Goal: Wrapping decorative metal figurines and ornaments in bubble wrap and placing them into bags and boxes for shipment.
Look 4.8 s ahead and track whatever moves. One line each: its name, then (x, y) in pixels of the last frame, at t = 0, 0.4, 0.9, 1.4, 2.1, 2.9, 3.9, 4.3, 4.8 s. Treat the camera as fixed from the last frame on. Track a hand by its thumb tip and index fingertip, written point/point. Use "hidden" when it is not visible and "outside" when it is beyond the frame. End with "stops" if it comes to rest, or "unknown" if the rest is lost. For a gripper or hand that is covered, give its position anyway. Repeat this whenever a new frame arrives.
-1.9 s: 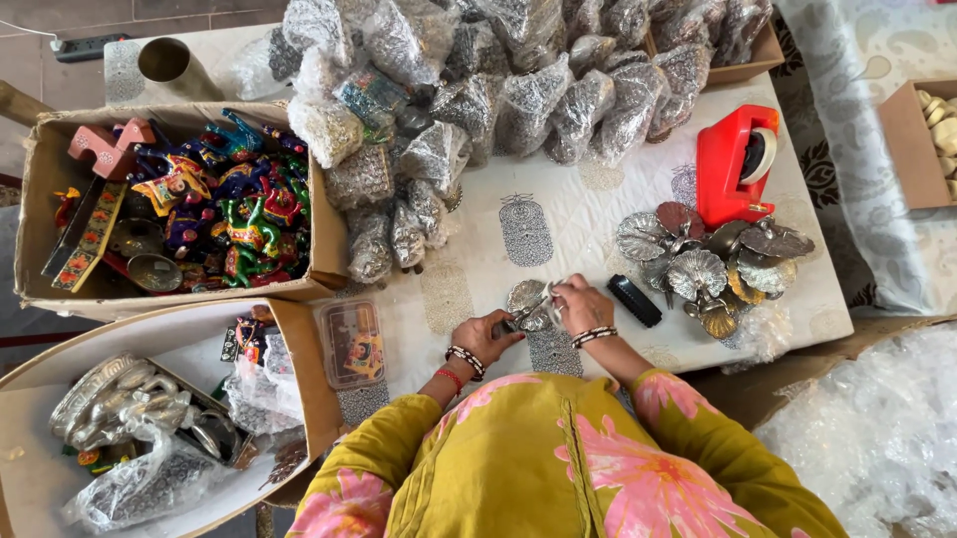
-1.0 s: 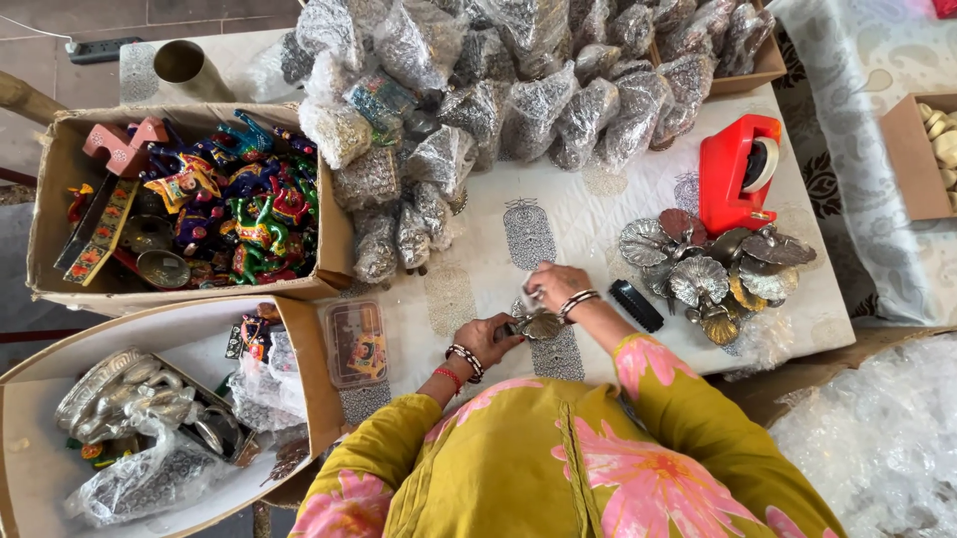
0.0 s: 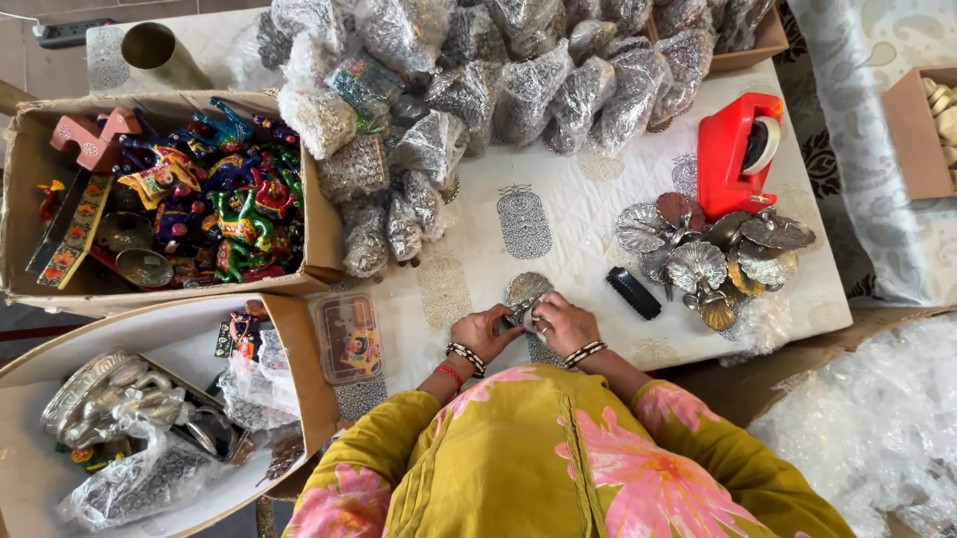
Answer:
small white polishing cloth: (534, 317) (529, 274) (549, 284) (548, 305) (527, 268) (534, 317) (549, 311) (513, 290) (555, 304)
right hand: (540, 321)/(539, 313) (535, 275)/(532, 271) (552, 285)/(550, 281) (549, 306)/(548, 300) (538, 282)/(530, 274) (541, 328)/(539, 320) (550, 311)/(551, 305) (524, 296)/(518, 290) (556, 309)/(556, 304)

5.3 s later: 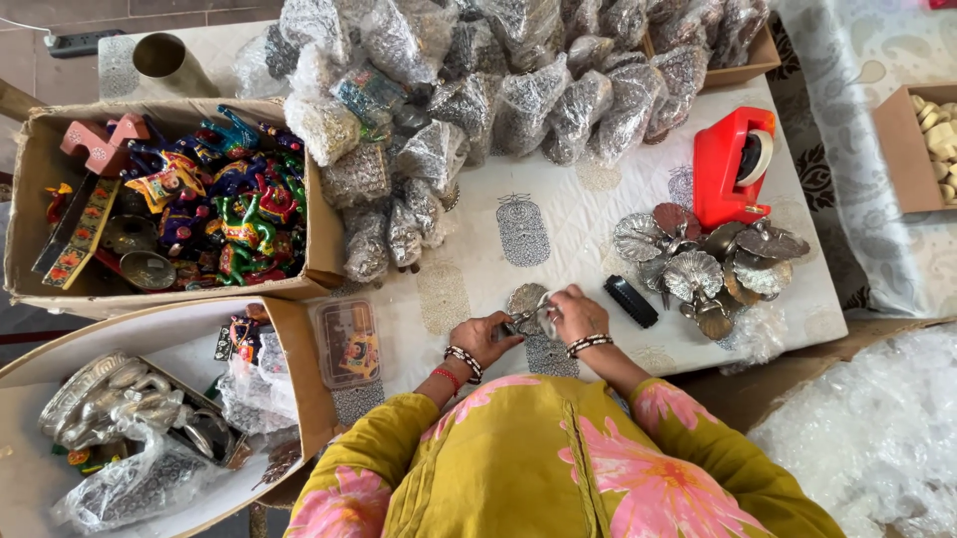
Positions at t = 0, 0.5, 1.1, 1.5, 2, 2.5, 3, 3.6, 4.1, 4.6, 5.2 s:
silver fan-shaped metal ornament: (525, 306) (525, 305) (527, 303) (524, 319) (529, 308) (510, 279) (494, 256) (505, 250) (533, 252) (567, 273) (567, 273)
small white polishing cloth: (547, 314) (541, 314) (539, 322) (516, 287) (558, 297) (592, 314) stops
large bubble wrap sheet: (870, 426) (870, 426) (870, 426) (870, 426) (870, 426) (870, 426) (870, 426) (870, 426) (870, 426) (870, 426) outside
left hand: (523, 340)/(508, 322) (523, 340)/(508, 322) (522, 340)/(509, 323) (521, 340)/(510, 323) (521, 338)/(507, 321) (499, 308)/(487, 298) (476, 293)/(461, 272) (469, 288)/(459, 261) (470, 285)/(451, 256) (507, 301)/(490, 275) (627, 329)/(629, 312)
right hand: (553, 313)/(552, 306) (546, 322)/(545, 317) (543, 327)/(542, 323) (526, 295)/(520, 289) (558, 304)/(563, 299) (606, 323)/(611, 292) (942, 309)/(930, 299) (678, 382)/(689, 353) (838, 385)/(856, 384) (904, 362)/(936, 358) (880, 387)/(889, 394)

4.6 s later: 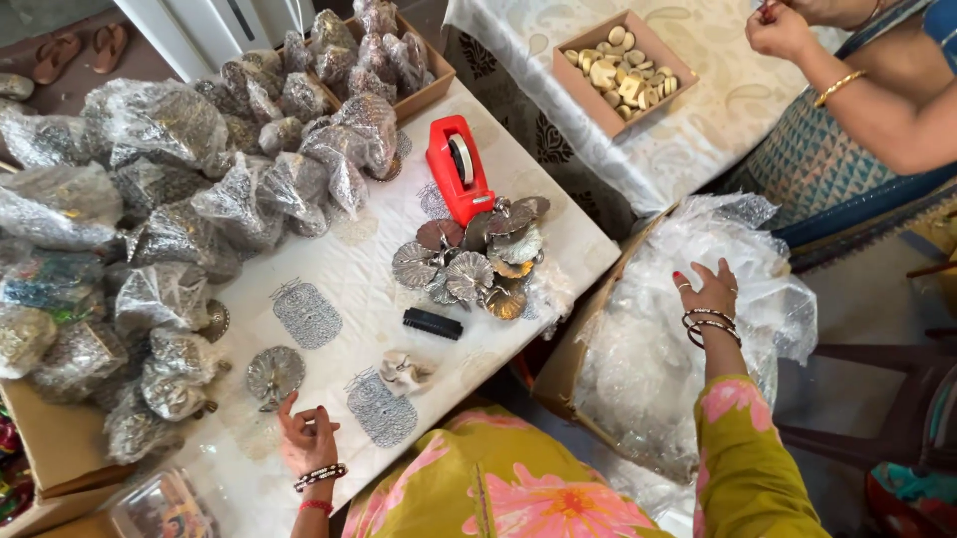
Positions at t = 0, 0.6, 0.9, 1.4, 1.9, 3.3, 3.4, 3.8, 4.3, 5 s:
large bubble wrap sheet: (718, 276) (729, 292) (718, 303) (677, 313) (599, 316) (679, 389) (665, 388) (631, 336) (554, 347) (418, 349)
left hand: (320, 409)/(292, 393) (433, 378)/(430, 361) (502, 367)/(502, 347) (544, 359)/(524, 305) (460, 317)/(464, 310) (487, 425)/(479, 392) (458, 402)/(459, 390) (417, 402)/(411, 389) (400, 389)/(380, 344) (326, 371)/(315, 353)
right hand: (675, 277)/(695, 261) (651, 314)/(659, 317) (654, 330)/(669, 333) (634, 364)/(635, 358) (704, 350)/(708, 343) (670, 329)/(661, 319) (725, 284)/(715, 284) (746, 245)/(730, 255) (532, 324)/(531, 315) (680, 312)/(698, 292)

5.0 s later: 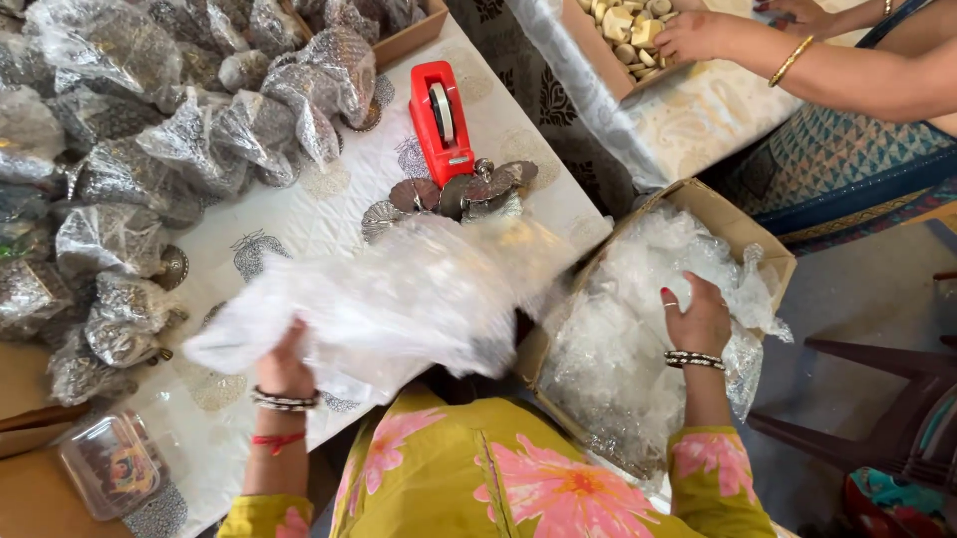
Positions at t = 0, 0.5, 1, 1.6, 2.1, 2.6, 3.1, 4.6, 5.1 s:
large bubble wrap sheet: (389, 306) (362, 314) (511, 392) (870, 281) (714, 257) (709, 253) (758, 266) (703, 258) (691, 296)
left hand: (294, 320)/(285, 302) (273, 329)/(270, 307) (411, 342)/(399, 299) (451, 358)/(451, 318) (413, 370)/(410, 342) (403, 388)/(399, 366) (420, 383)/(420, 359) (375, 425)/(371, 404) (385, 403)/(384, 383)
right hand: (662, 291)/(684, 271) (690, 294)/(694, 273) (629, 307)/(632, 267) (686, 285)/(717, 250) (727, 245)/(749, 215) (678, 247)/(690, 224) (704, 307)/(711, 302) (630, 253)/(653, 226) (668, 254)/(676, 243)

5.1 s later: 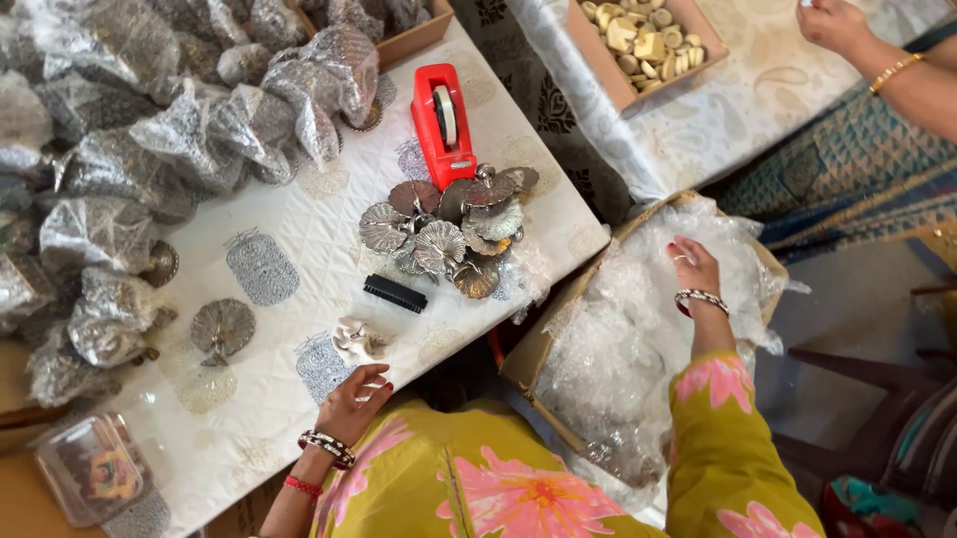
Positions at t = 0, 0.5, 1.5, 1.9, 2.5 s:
small bubble wrap piece: hidden hidden (559, 334) (491, 366) (408, 355)
left hand: (387, 390)/(385, 370) (380, 363)/(383, 342) (448, 358)/(454, 336) (492, 355)/(500, 355) (406, 319)/(421, 317)
right hand: (666, 249)/(674, 240) (581, 418)/(607, 391) (542, 357)/(550, 349) (477, 394)/(484, 379) (441, 346)/(435, 323)

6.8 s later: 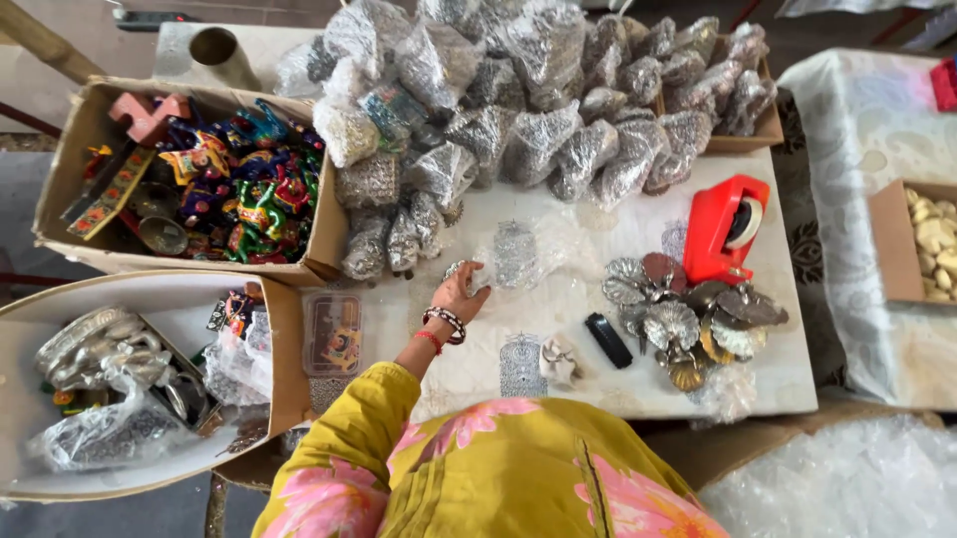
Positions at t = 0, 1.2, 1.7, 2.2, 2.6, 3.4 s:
left hand: (490, 290)/(478, 264) (482, 296)/(478, 286) (484, 299)/(480, 289) (484, 298)/(479, 286) (501, 294)/(485, 283) (497, 285)/(500, 269)

